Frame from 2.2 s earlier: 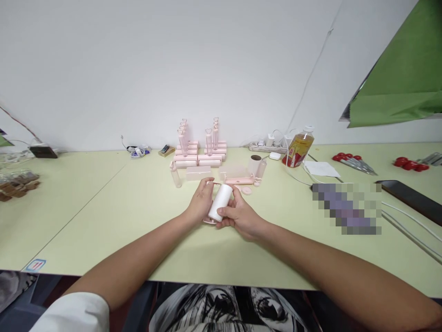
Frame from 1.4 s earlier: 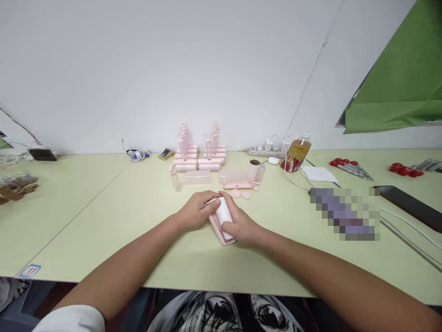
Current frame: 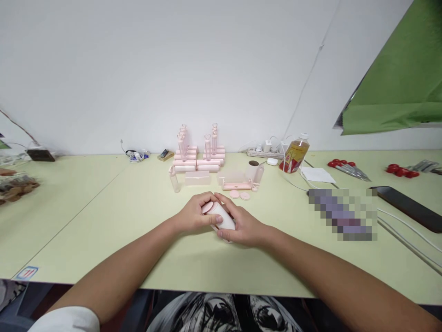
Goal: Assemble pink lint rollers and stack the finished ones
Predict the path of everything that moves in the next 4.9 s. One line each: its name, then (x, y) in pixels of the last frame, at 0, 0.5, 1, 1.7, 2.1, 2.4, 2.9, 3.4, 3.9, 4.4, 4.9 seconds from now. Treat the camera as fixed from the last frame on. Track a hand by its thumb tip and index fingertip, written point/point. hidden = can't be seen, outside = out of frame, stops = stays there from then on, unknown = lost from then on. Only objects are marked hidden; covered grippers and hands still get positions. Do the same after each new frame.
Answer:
white lint roll: (221, 217) (221, 217) (222, 217) (229, 201) (229, 200) (230, 200) (237, 200) (238, 209) (239, 220) (241, 214) (239, 211)
pink roller housing: (212, 216) (212, 216) (212, 216) (222, 210) (222, 208) (223, 206) (227, 200) (229, 207) (228, 219) (230, 212) (229, 209)
clear pink handle with heart loop: (175, 180) (175, 180) (175, 180) (175, 180) (172, 172) (181, 183) (203, 191) (196, 201) (203, 214) (203, 214) (213, 208)
left hand: (224, 219)/(220, 208) (223, 220)/(218, 209) (223, 219)/(217, 209) (187, 176)/(171, 162) (181, 174)/(171, 166) (183, 172)/(182, 178) (202, 178)/(202, 185) (198, 177)/(199, 185) (209, 184)/(213, 196) (217, 192)/(212, 197) (220, 199)/(215, 202)
right hand: (219, 234)/(213, 194) (218, 235)/(214, 194) (219, 235)/(214, 194) (224, 205)/(227, 185) (225, 203)/(229, 184) (226, 200)/(225, 189) (231, 200)/(231, 190) (232, 199)/(230, 197) (232, 214)/(216, 199) (233, 203)/(226, 201) (230, 199)/(230, 198)

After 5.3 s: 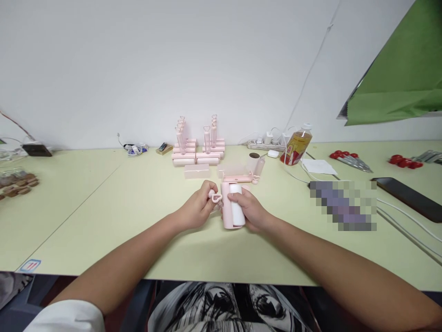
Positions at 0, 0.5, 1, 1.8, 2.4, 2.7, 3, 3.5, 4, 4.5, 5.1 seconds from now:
white lint roll: (237, 206) (235, 210) (231, 213) (237, 206) (240, 203) (251, 192) (251, 193) (252, 194) (250, 192) (237, 195) (219, 172)
pink roller housing: (227, 206) (226, 216) (222, 218) (226, 203) (229, 201) (240, 189) (240, 190) (240, 192) (239, 190) (226, 195) (209, 176)
clear pink handle with heart loop: (216, 201) (221, 207) (219, 200) (203, 204) (204, 200) (215, 181) (215, 184) (215, 188) (214, 187) (212, 192) (201, 180)
left hand: (220, 197)/(217, 197) (216, 209)/(222, 204) (222, 197)/(219, 197) (190, 165)/(191, 173) (188, 163)/(191, 173) (197, 169)/(197, 174) (201, 172)/(196, 180) (202, 178)/(195, 185) (202, 182)/(197, 186) (211, 198)/(213, 189) (203, 186)/(203, 179)
right hand: (226, 195)/(228, 193) (222, 199)/(224, 197) (224, 192)/(221, 195) (230, 187)/(228, 190) (230, 191)/(233, 188) (243, 180)/(242, 178) (241, 182)/(246, 177) (239, 185)/(246, 177) (241, 178)/(239, 180) (239, 178)/(228, 182) (239, 183)/(238, 171)

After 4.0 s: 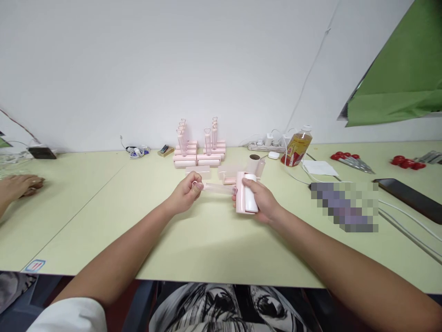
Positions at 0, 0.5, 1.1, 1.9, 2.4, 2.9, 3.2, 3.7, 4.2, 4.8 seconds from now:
white lint roll: (251, 194) (237, 196) (220, 174) (212, 170) (211, 169) (211, 170) (211, 170) (207, 164) (203, 168) (212, 188)
pink roller housing: (240, 192) (227, 197) (210, 178) (202, 174) (201, 173) (201, 174) (201, 174) (197, 169) (197, 171) (205, 190)
clear pink handle with heart loop: (215, 188) (213, 193) (202, 181) (195, 178) (194, 178) (194, 178) (194, 178) (190, 175) (188, 178) (194, 191)
left hand: (203, 183)/(198, 187) (212, 199)/(214, 190) (203, 187)/(203, 181) (197, 180)/(194, 174) (196, 179)/(193, 174) (197, 180)/(194, 174) (197, 180)/(194, 174) (195, 177)/(187, 168) (189, 187)/(193, 182) (188, 180)/(194, 182)
right hand: (241, 179)/(240, 182) (240, 180)/(229, 184) (240, 184)/(238, 173) (233, 199)/(226, 200) (229, 207)/(223, 203) stops

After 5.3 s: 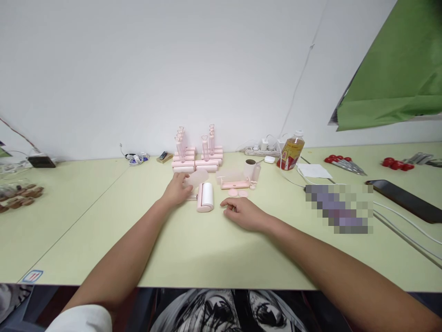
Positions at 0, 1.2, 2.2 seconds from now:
white lint roll: (207, 195) (216, 189) (225, 193)
pink roller housing: (200, 196) (208, 191) (216, 194)
clear pink handle with heart loop: (191, 197) (199, 194) (206, 195)
translucent roller cover: (197, 178) (231, 192) (227, 193)
left hand: (191, 186)/(189, 178) (201, 196)/(203, 194) (208, 197)/(207, 193)
right hand: (226, 212)/(220, 207) (230, 189)/(235, 179) (231, 188)/(228, 182)

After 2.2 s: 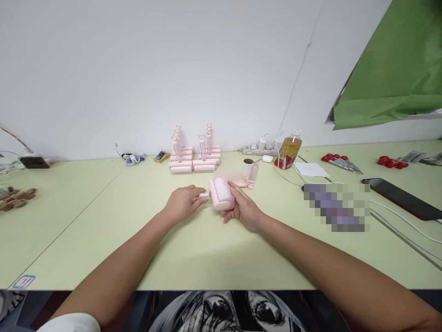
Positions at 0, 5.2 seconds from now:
pink roller housing: (214, 195) (183, 145)
clear pink handle with heart loop: (204, 196) (182, 127)
translucent roller cover: (224, 194) (187, 143)
stack of pink lint rollers: (195, 158) (185, 158)
left hand: (206, 198)/(205, 193) (163, 149)/(174, 155)

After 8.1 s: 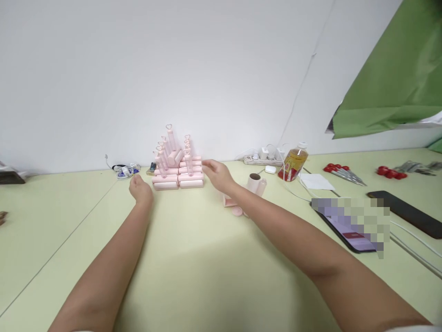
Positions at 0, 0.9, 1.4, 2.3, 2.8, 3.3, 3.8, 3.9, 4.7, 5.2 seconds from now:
white lint roll: (253, 183) (238, 172) (208, 208) (211, 207) (218, 213) (231, 226) (229, 226) (228, 226) (222, 221) (215, 213)
round pink end cap: (237, 211) (237, 211) (237, 211) (239, 215) (240, 217) (245, 220) (241, 218) (240, 218) (229, 210) (214, 203)
right hand: (205, 166)/(203, 163) (253, 175)/(257, 158) (244, 214)/(238, 206) (233, 232)/(230, 225) (238, 220)/(233, 215) (242, 217)/(251, 220) (243, 222)/(244, 223) (242, 223)/(243, 221) (242, 229)/(238, 204) (244, 215)/(242, 203)

